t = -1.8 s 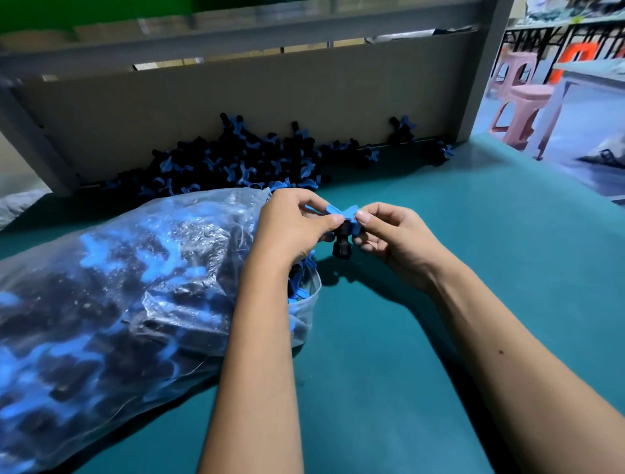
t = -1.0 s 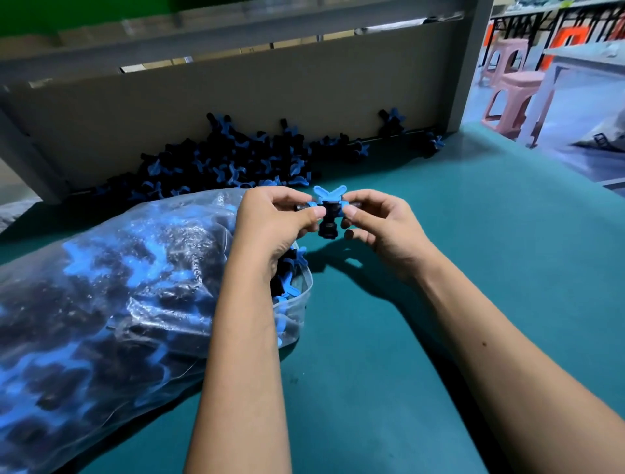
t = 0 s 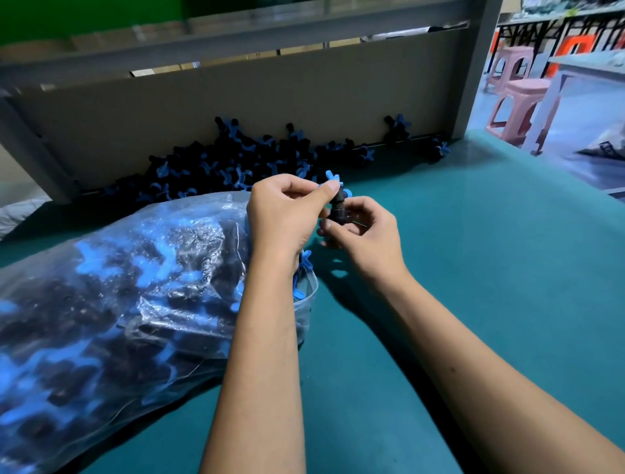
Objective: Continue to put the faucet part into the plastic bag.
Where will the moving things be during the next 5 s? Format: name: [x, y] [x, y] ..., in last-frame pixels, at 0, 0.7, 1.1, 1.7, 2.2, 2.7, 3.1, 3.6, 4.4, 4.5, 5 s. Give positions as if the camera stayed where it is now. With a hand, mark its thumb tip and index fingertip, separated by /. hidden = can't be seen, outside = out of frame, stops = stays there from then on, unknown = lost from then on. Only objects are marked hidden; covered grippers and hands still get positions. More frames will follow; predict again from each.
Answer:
black and blue faucet part: hidden hidden hidden hidden [334, 224] [336, 216] [338, 212] [333, 211] [333, 190] [334, 188] [350, 178]
left hand: [332, 182]/[323, 195] [320, 122]/[333, 123] [287, 123]/[303, 127] [278, 164]/[282, 183] [288, 164]/[294, 182] [329, 198]/[319, 194] [333, 213]/[313, 197] [328, 213]/[322, 202] [331, 184]/[322, 191] [334, 179]/[327, 193] [300, 139]/[307, 161]
right hand: [324, 222]/[334, 212] [297, 240]/[293, 237] [258, 238]/[260, 241] [310, 218]/[297, 206] [338, 230]/[328, 217] [346, 222]/[343, 204] [348, 213]/[351, 199] [345, 213]/[347, 205] [326, 215]/[342, 205] [334, 212]/[341, 206] [365, 194]/[351, 197]

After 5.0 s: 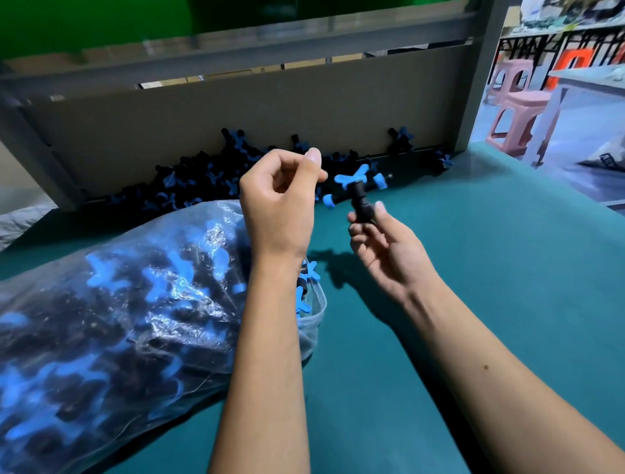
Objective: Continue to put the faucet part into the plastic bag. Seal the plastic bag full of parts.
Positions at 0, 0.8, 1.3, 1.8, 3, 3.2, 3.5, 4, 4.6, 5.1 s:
clear plastic bag of faucet parts: [137, 334] [94, 352] [176, 296] [300, 180] [328, 149] [331, 153] [329, 165] [330, 158] [330, 158] [349, 148]
left hand: [309, 156]/[315, 177] [220, 236]/[209, 236] [220, 93]/[197, 61] outside outside outside outside outside outside outside
right hand: [371, 208]/[356, 211] [272, 263]/[254, 245] [279, 208]/[259, 208] outside outside outside outside outside outside outside

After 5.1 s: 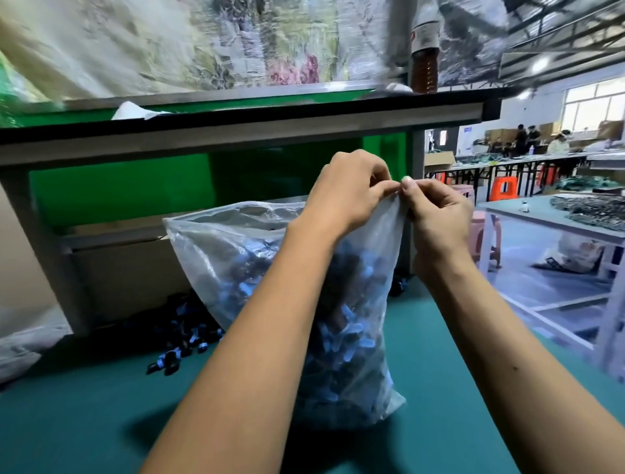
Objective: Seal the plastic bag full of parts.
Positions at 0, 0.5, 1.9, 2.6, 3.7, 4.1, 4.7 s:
clear plastic bag of faucet parts: [317, 311] [320, 309] [308, 314] [299, 312] [178, 360] [74, 431] [58, 468]
left hand: [395, 182]/[386, 189] [379, 190]/[371, 197] [299, 202]/[285, 210] [236, 199]/[208, 222] [110, 136]/[90, 171] [238, 277]/[214, 284] [252, 353]/[239, 362]
right hand: [402, 183]/[400, 190] [408, 184]/[404, 188] [335, 191]/[335, 196] [293, 190]/[321, 212] [158, 191]/[166, 235] [242, 345]/[213, 357] [244, 384]/[215, 398]

